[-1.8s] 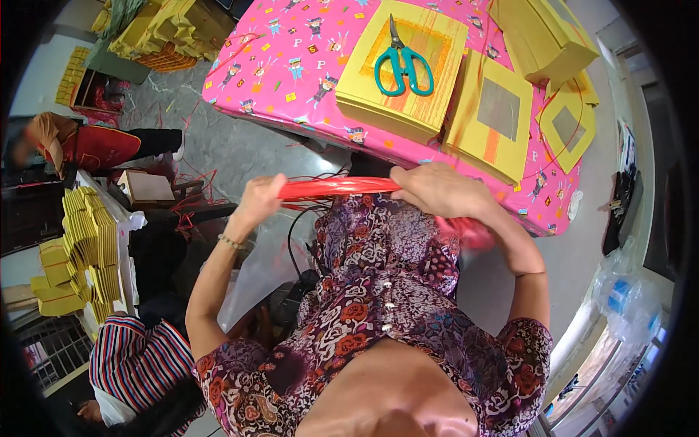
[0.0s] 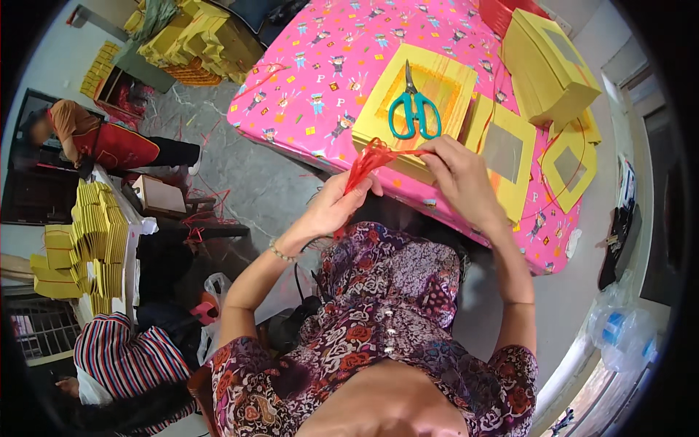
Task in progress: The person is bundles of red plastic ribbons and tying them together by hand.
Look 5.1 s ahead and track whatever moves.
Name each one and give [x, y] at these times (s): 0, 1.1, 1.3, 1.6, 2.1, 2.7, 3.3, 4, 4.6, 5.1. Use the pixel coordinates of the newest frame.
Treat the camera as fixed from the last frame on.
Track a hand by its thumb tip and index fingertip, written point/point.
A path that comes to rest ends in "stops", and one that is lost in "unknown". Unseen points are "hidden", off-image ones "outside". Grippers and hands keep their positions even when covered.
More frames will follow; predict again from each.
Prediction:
bundle of red plastic ribbons: [364, 167] [274, 210] [258, 219] [244, 242] [265, 235] [289, 264] [362, 232] [308, 181] [357, 208] [331, 205]
left hand: [369, 184]/[374, 196] [174, 146]/[193, 169] [106, 183]/[125, 203] [50, 244]/[66, 263] [54, 243]/[63, 262] [150, 204]/[157, 213] [357, 231]/[356, 228] [195, 176]/[194, 187] [359, 224]/[355, 196] [252, 202]/[252, 195]
right hand: [425, 165]/[427, 156] [323, 245]/[324, 226] [335, 232]/[335, 221] [362, 227]/[362, 218] [408, 231]/[405, 216] [386, 287]/[390, 277] [361, 243]/[369, 234] [415, 215]/[423, 205] [365, 211]/[377, 199] [415, 220]/[426, 208]

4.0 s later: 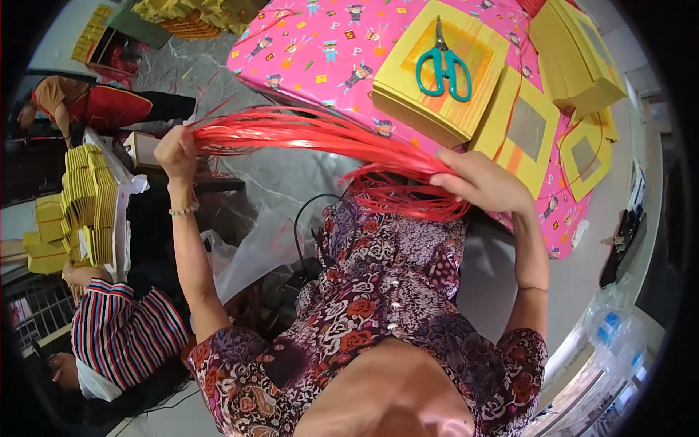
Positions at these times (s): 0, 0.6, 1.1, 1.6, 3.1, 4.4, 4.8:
bundle of red plastic ribbons: [317, 134] [369, 167] [339, 163] [378, 186] [385, 111] [286, 185] [353, 166]
left hand: [188, 128]/[186, 140] [369, 186]/[367, 155] [250, 155]/[251, 148] [378, 198]/[387, 168] [392, 130]/[400, 114] [200, 111]/[183, 103] [365, 186]/[360, 142]
right hand: [434, 182]/[442, 173] [379, 172]/[393, 160] [430, 188]/[442, 176] [401, 192]/[397, 179] [402, 122]/[394, 108] [383, 169]/[379, 157] [371, 165]/[376, 158]

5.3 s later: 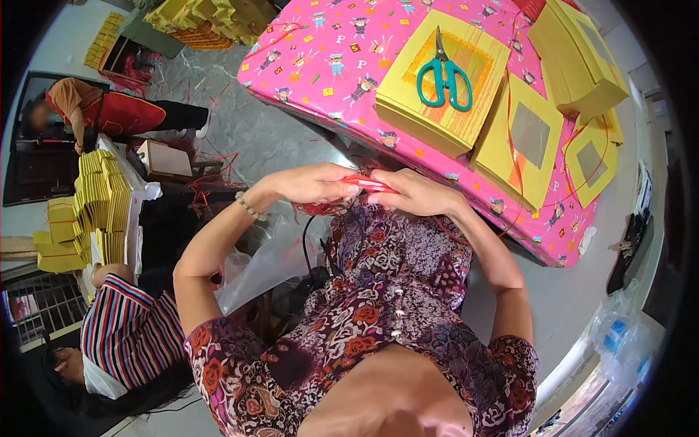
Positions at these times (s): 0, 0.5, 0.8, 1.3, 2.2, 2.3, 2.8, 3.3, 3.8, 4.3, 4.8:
bundle of red plastic ribbons: [366, 184] [350, 164] [360, 172] [375, 201] [381, 190] [376, 183] [398, 191] [413, 150] [396, 102] [304, 103] [235, 178]
left hand: [357, 193]/[356, 199] [250, 157]/[252, 150] [289, 182]/[294, 149] [361, 193]/[374, 179] [363, 196]/[377, 175] [346, 182]/[363, 170] [411, 209]/[421, 166] [392, 171]/[395, 169] [401, 129]/[410, 113] [345, 97]/[360, 104] [73, 173]/[88, 186]
right hand: [372, 202]/[381, 195] [443, 200]/[453, 201] [430, 197]/[440, 188] [384, 216]/[394, 199] [408, 194]/[406, 184] [415, 197]/[418, 187] [419, 193]/[422, 186] [459, 153]/[465, 129] [417, 106]/[412, 80] [381, 131]/[390, 72] [366, 205]/[366, 196]

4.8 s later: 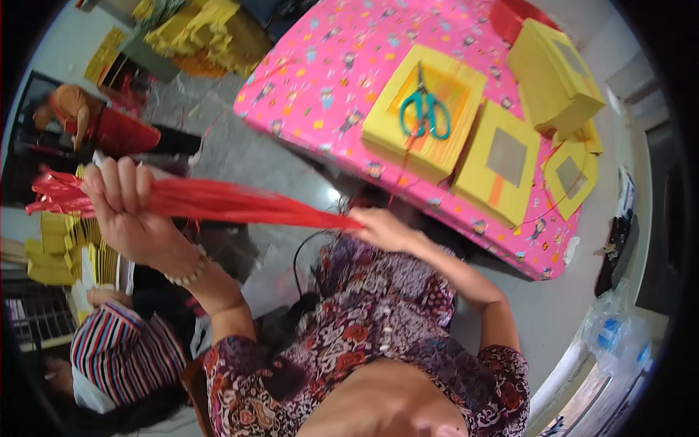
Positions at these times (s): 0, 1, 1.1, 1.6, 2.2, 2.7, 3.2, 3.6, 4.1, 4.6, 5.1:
bundle of red plastic ribbons: [235, 204] [325, 202] [327, 202] [334, 227] [333, 184] [359, 219] [353, 208] [362, 221] [364, 210] [383, 220] [397, 188]
left hand: [86, 183]/[99, 198] [341, 203]/[332, 181] [346, 203]/[337, 174] [324, 237]/[310, 224] [251, 212]/[249, 188] [340, 217]/[336, 209] [293, 217]/[293, 201] [349, 224]/[357, 208] [335, 229]/[337, 189] [375, 232]/[375, 218] [380, 205]/[375, 222]
right hand: [354, 233]/[354, 224] [354, 210]/[356, 201] [355, 210]/[357, 200] [358, 235]/[366, 223] [425, 201]/[428, 192] [384, 220]/[389, 209] [415, 213]/[423, 203] [386, 220]/[389, 213] [408, 214]/[411, 208] [404, 223]/[409, 215] [434, 198]/[442, 179]

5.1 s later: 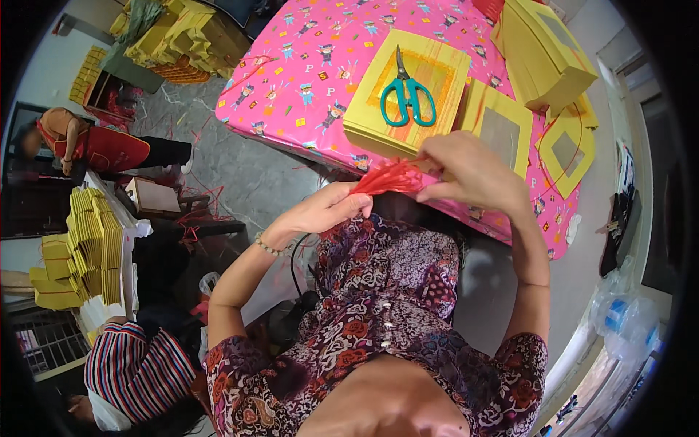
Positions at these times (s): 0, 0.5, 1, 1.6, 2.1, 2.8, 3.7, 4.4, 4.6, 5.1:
bundle of red plastic ribbons: [384, 179] [365, 134] [275, 151] [208, 169] [209, 212] [316, 191] [283, 195] [331, 212] [310, 198] [326, 200]
left hand: [368, 199]/[365, 216] [371, 161]/[378, 158] [304, 148]/[311, 141] [176, 148]/[207, 164] [57, 192]/[69, 209] [320, 194]/[318, 172] [152, 188]/[164, 195] [328, 196]/[327, 205] [260, 181]/[257, 191] [238, 170]/[246, 159]
right hand: [423, 187]/[431, 166] [385, 135]/[379, 123] [327, 172]/[330, 123] [312, 226]/[337, 162] [334, 229]/[338, 216] [321, 207]/[328, 202] [385, 212]/[398, 198] [339, 218]/[349, 206] [349, 217]/[362, 201] [377, 208]/[387, 199]

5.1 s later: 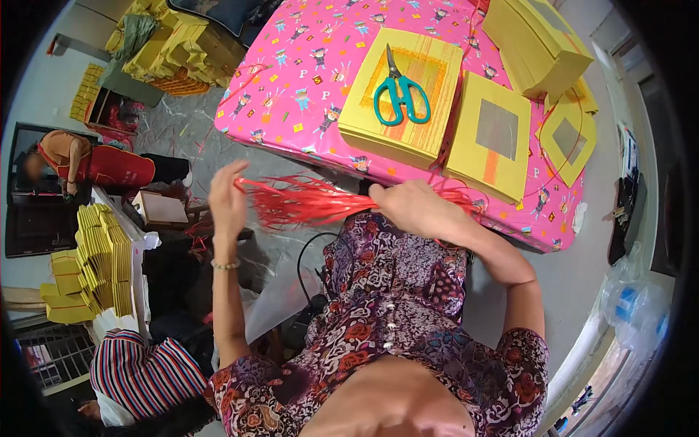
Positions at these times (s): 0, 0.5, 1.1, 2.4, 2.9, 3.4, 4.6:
bundle of red plastic ribbons: [328, 203] [351, 207] [347, 206] [352, 153] [337, 151] [287, 189] [286, 213]
left hand: [240, 178]/[247, 166] [361, 212]/[362, 196] [328, 223]/[315, 215] [361, 171]/[361, 147] [354, 164]/[355, 144] [214, 157]/[242, 169] [251, 179]/[221, 146]
right hand: [379, 208]/[388, 199] [371, 205]/[373, 199] [383, 208]/[392, 197] [367, 146]/[359, 133] [350, 178]/[354, 137] [338, 215]/[343, 181] [347, 201]/[347, 192]

